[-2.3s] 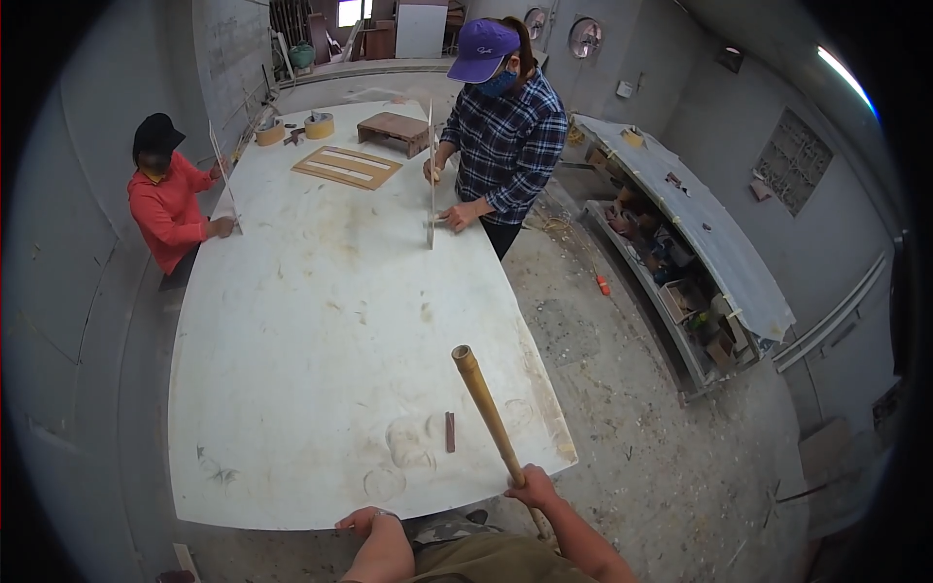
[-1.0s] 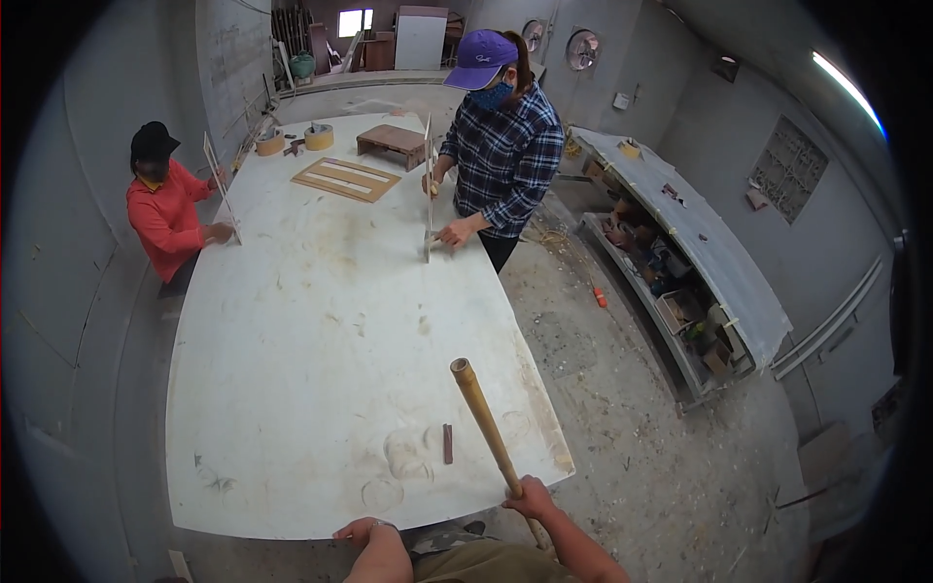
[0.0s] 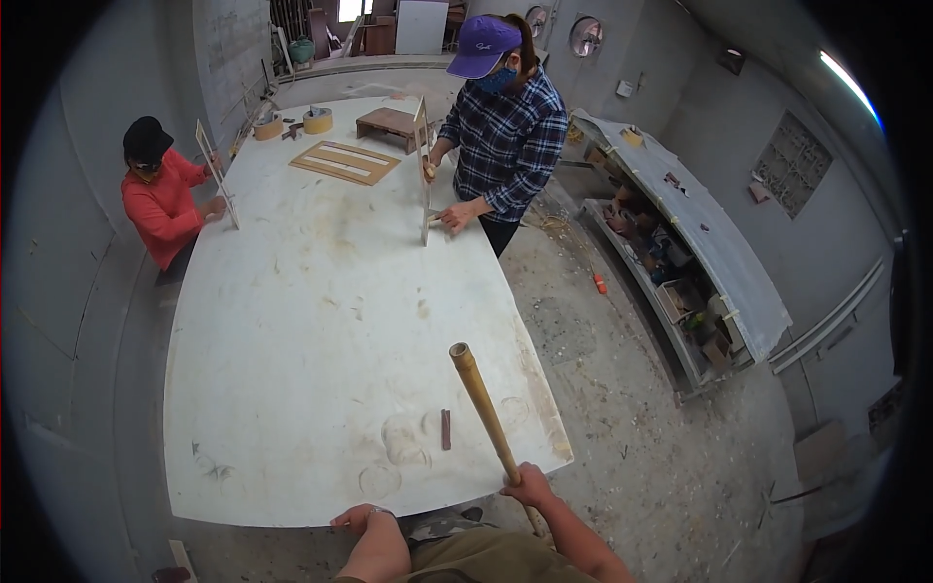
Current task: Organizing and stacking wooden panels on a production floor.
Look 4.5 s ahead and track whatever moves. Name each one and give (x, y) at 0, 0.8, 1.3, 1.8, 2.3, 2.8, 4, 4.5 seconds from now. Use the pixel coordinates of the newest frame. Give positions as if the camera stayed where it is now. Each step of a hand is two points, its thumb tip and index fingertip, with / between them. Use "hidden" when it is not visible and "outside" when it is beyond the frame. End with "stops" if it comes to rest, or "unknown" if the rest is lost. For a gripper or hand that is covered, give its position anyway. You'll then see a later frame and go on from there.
broom with bamboo handle: (499, 439) (497, 438) (498, 443) (475, 444) (475, 452) (487, 466) outside outside
left hand: (331, 522)/(354, 527) (330, 522)/(355, 525) (332, 518)/(354, 524) (352, 448)/(344, 462) (385, 497)/(371, 490) (386, 542)/(368, 526) (431, 471)/(410, 476) (421, 468)/(407, 461)
right hand: (502, 493)/(514, 483) (501, 493)/(513, 482) (502, 492)/(513, 481) (494, 491)/(500, 478) (490, 489)/(495, 477) (499, 488)/(500, 482) outside outside

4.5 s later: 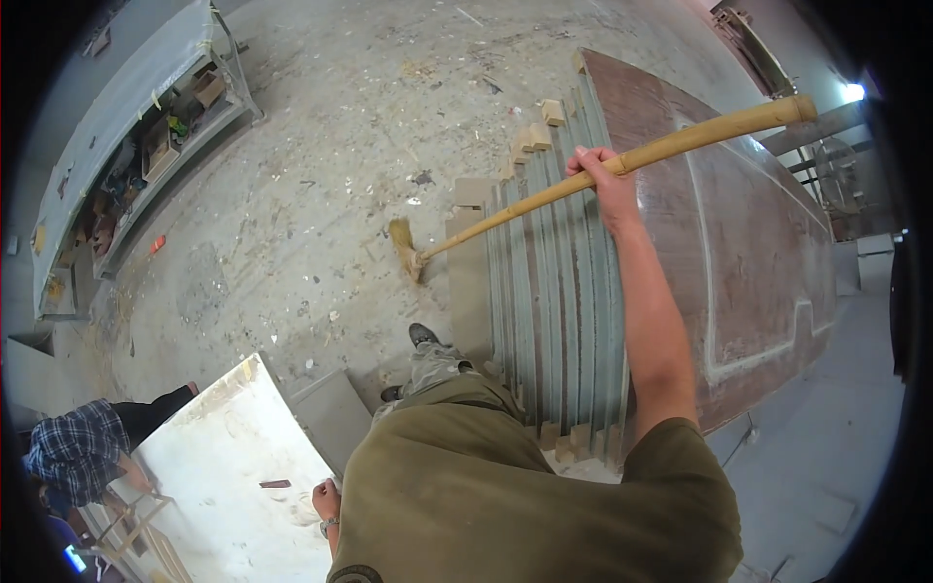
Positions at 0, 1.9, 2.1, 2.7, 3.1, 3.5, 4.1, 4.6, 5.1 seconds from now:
broom with bamboo handle: (569, 185) (483, 219) (431, 269) (429, 286) (480, 248) (510, 220) (531, 218) (530, 217) (514, 223)
left hand: (326, 476)/(328, 483) (379, 493)/(386, 507) (384, 503)/(395, 519) (371, 507)/(381, 518) (368, 506)/(380, 520) (368, 496)/(378, 511) (256, 401)/(259, 419) (270, 437)/(276, 447) (326, 488)/(335, 491)
right hand: (580, 149)/(580, 162) (606, 105)/(588, 116) (560, 131)/(540, 135) (601, 117)/(582, 128) (665, 105)/(652, 122) (691, 125)/(674, 150) (636, 143)/(631, 155) stops

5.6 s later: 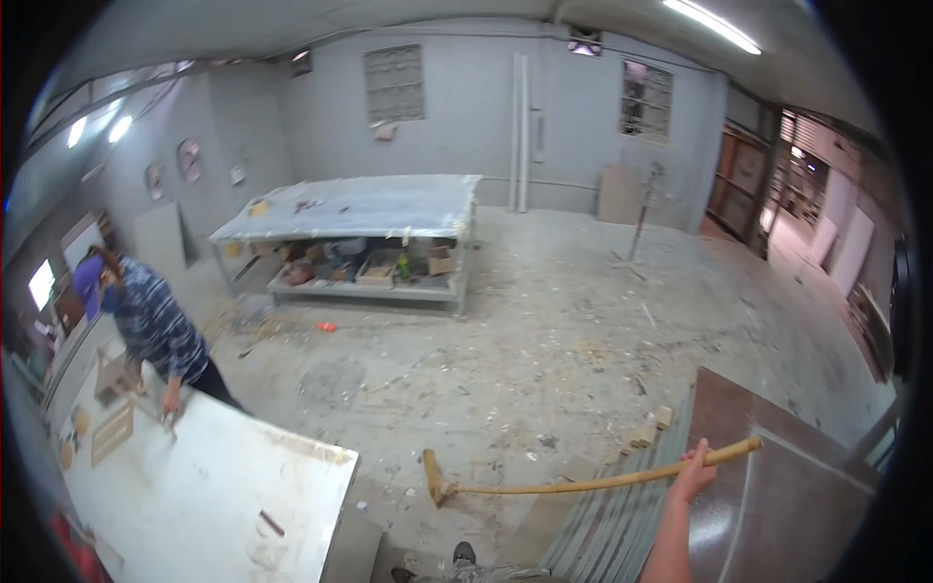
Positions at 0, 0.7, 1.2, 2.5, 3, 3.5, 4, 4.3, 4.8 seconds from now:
broom with bamboo handle: (583, 485) (519, 495) (510, 503) (522, 496) (516, 500) (524, 495) (527, 491) (523, 492) (512, 494)
right hand: (705, 441)/(699, 449) (707, 435)/(704, 447) (712, 462)/(699, 452) (702, 460)/(722, 451) (701, 479)/(712, 459) (703, 455)/(719, 445) (707, 440)/(711, 442) (709, 436)/(707, 440) (730, 459)/(713, 452)

